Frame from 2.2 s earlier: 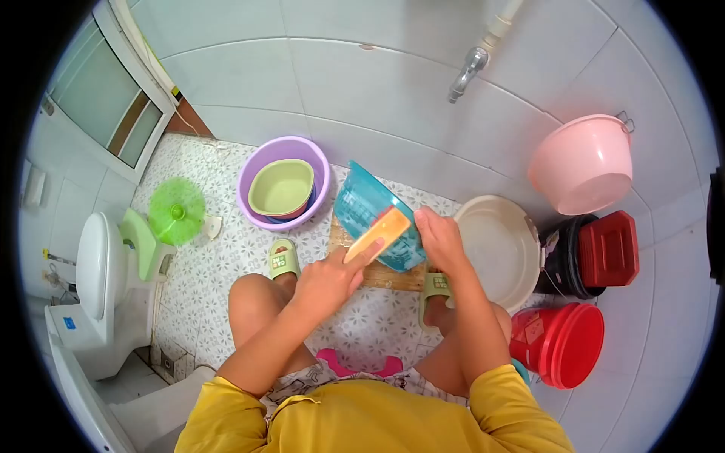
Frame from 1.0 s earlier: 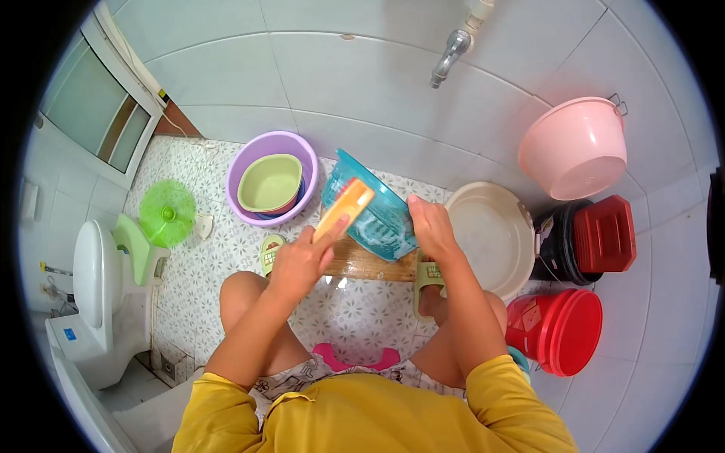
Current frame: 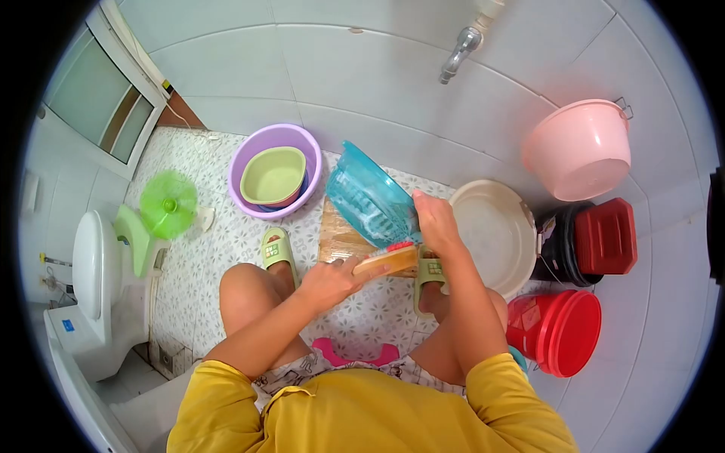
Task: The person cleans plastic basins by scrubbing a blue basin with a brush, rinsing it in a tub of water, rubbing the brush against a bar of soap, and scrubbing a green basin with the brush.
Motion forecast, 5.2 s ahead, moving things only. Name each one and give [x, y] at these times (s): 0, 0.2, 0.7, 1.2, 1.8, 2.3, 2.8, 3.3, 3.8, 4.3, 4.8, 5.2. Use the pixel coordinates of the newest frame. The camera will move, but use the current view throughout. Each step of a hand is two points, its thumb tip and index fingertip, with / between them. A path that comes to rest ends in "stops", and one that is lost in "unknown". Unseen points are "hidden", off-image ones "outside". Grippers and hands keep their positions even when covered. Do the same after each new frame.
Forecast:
translucent blue plastic basin: [370, 198] [373, 197] [370, 195] [370, 197] [374, 196] [381, 197] [378, 196] [381, 198] [383, 198] [380, 197] [388, 197] [386, 190]
wooden scrub brush with red bristles: [387, 260] [362, 227] [375, 239] [380, 238] [366, 213] [339, 181] [329, 176] [333, 185] [337, 194] [373, 221] [344, 173] [389, 223]
left hand: [356, 285]/[385, 265] [340, 259]/[359, 234] [347, 265]/[371, 246] [357, 267]/[375, 242] [345, 249]/[366, 218] [331, 218]/[338, 184] [327, 193]/[329, 172] [336, 209]/[331, 182] [341, 221]/[332, 193] [369, 257]/[364, 222] [342, 200]/[341, 171] [368, 263]/[387, 230]
right hand: [418, 192]/[413, 207] [419, 189]/[415, 205] [407, 192]/[415, 215] [410, 193]/[419, 211] [410, 192]/[422, 210] [416, 193]/[427, 212] [419, 193]/[432, 212] [419, 194]/[433, 213] [418, 192]/[429, 211] [418, 191]/[430, 212] [428, 190]/[429, 212] [437, 189]/[426, 205]

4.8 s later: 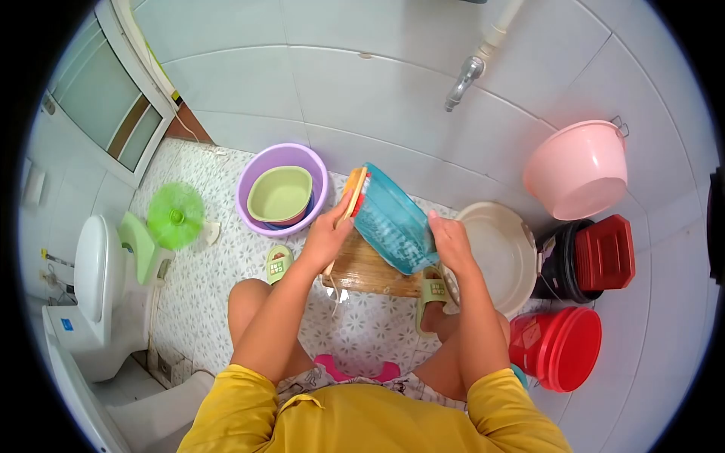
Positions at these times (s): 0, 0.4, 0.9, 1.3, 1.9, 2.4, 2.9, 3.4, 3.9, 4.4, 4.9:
translucent blue plastic basin: [394, 220] [393, 213] [395, 206] [389, 208] [390, 208] [395, 226] [394, 231] [382, 232] [391, 226] [388, 224] [481, 230]
wooden scrub brush with red bristles: [352, 196] [392, 244] [378, 243] [378, 246] [390, 239] [383, 230] [374, 200] [321, 210] [360, 210] [343, 209] [401, 253]
left hand: [350, 222]/[350, 193] [374, 281]/[394, 251] [366, 281]/[381, 248] [361, 283]/[382, 255] [372, 279]/[396, 248] [366, 273]/[387, 238] [361, 238]/[373, 203] [325, 229]/[316, 209] [350, 235]/[353, 203] [344, 229]/[341, 206] [403, 275]/[407, 247]
right hand: [433, 213]/[433, 234] [441, 212]/[430, 227] [414, 245]/[406, 226] [406, 266]/[398, 231] [411, 267]/[400, 232] [406, 275]/[392, 252] [418, 282]/[401, 258] [412, 267]/[405, 256] [418, 235]/[414, 231] [418, 229]/[420, 230] [506, 214]/[509, 220]

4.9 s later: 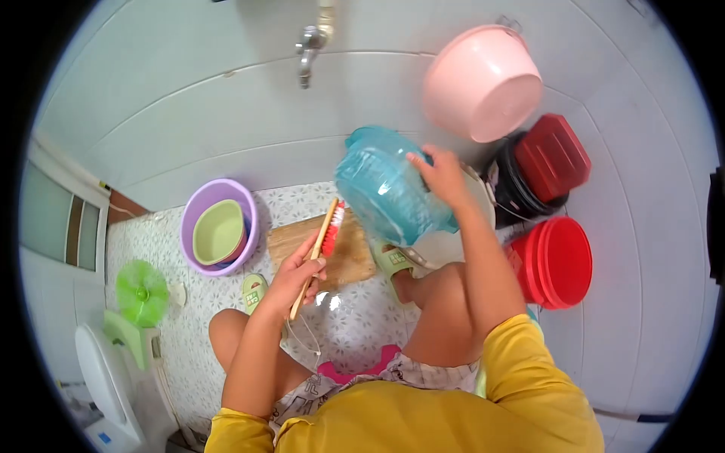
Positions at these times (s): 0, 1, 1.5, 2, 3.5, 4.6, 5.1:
translucent blue plastic basin: [391, 185] [439, 202] [439, 203] [444, 214] [424, 215] [437, 195] [434, 202]
wooden scrub brush with red bristles: [323, 240] [392, 215] [404, 201] [416, 187] [416, 187] [416, 187] [435, 249]
left hand: [321, 261]/[320, 232] [402, 227]/[398, 218] [421, 193]/[411, 187] [423, 233]/[413, 240] [409, 178]/[405, 176] [413, 204]/[402, 202] [419, 247]/[426, 234]
right hand: [408, 158]/[417, 163] [431, 240]/[433, 228] [412, 239]/[416, 226] [425, 231]/[433, 223] [439, 236]/[447, 229] [464, 217]/[471, 209] [442, 244]/[440, 242]

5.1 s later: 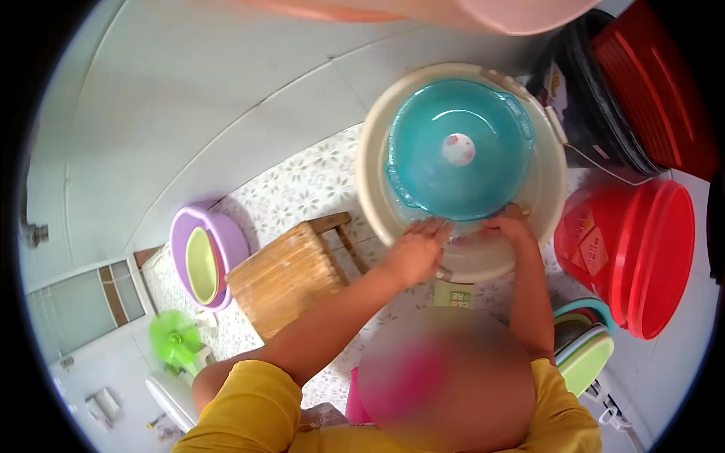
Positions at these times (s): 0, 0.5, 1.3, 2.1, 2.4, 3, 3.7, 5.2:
translucent blue plastic basin: [459, 149] [459, 149] [454, 146] [456, 147] [446, 139] [446, 139] [441, 138] [452, 137]
wooden scrub brush with red bristles: [471, 234] [463, 233] hidden [453, 190] [453, 190] [465, 216] [475, 178] [472, 168]
left hand: [435, 255]/[446, 225] [296, 276]/[253, 260] [426, 227]/[419, 212] [447, 221]/[435, 198] [415, 179]/[409, 184] [416, 188]/[410, 184] [416, 190]/[418, 199] [422, 183]/[418, 177]
right hand: [483, 221]/[481, 214] [489, 221]/[488, 221] [495, 179]/[498, 174] [468, 187]/[488, 192] [466, 183]/[466, 181] [470, 238]/[463, 220] [476, 200]/[476, 188] [469, 212]/[468, 170]

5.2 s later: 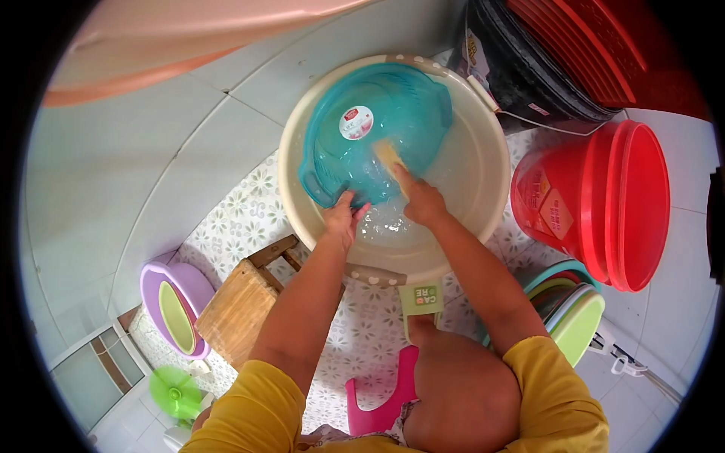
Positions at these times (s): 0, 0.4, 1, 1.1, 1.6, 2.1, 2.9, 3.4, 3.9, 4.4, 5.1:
translucent blue plastic basin: [375, 134] [372, 135] [374, 135] [376, 135] [383, 138] [383, 137] [389, 131] stops
wooden scrub brush with red bristles: [393, 164] [400, 144] [398, 142] [397, 140] [413, 131] [410, 137] [416, 139] [349, 187] [394, 152] [421, 122] [346, 181]
left hand: [354, 189]/[350, 184] [344, 187]/[337, 180] [349, 187]/[332, 182] [351, 187]/[333, 181] [352, 189]/[341, 182] [352, 187]/[347, 186] [333, 185]/[318, 181] [334, 189]/[317, 180] [333, 191]/[316, 185] [332, 188]/[312, 181] [337, 193]/[320, 186]
right hand: [411, 206]/[399, 163] [411, 184]/[408, 147] [414, 177]/[404, 144] [414, 174]/[403, 139] [430, 167]/[418, 129] [425, 167]/[418, 131] [426, 172]/[420, 135] [340, 196]/[348, 158] [414, 181]/[400, 156] [438, 153]/[427, 122] [352, 210]/[356, 158]

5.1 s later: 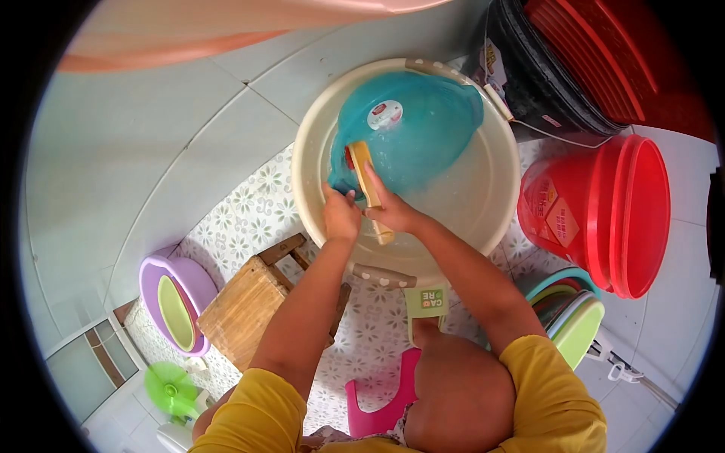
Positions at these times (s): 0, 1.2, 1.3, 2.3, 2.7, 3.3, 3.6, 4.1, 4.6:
translucent blue plastic basin: [406, 133] [413, 136] [412, 135] [411, 135] [414, 138] [406, 140] [406, 139] [393, 132] [387, 129]
wooden scrub brush with red bristles: [367, 181] [406, 177] [393, 179] [407, 164] [408, 161] [421, 154] [378, 191] [398, 162] [365, 183]
left hand: [350, 193]/[333, 186] [351, 191]/[335, 184] [351, 193]/[335, 186] [355, 193]/[339, 188] [363, 168]/[327, 147] [355, 165]/[353, 173] [354, 165]/[352, 170] [343, 158]/[343, 168] [335, 163]/[342, 172]
right hand: [365, 211]/[372, 159] [405, 198]/[409, 164] [389, 199]/[392, 160] [412, 196]/[414, 155] [415, 196]/[415, 158] [417, 188]/[425, 150] [365, 208]/[379, 166] [410, 204]/[400, 162] [376, 224]/[371, 177]

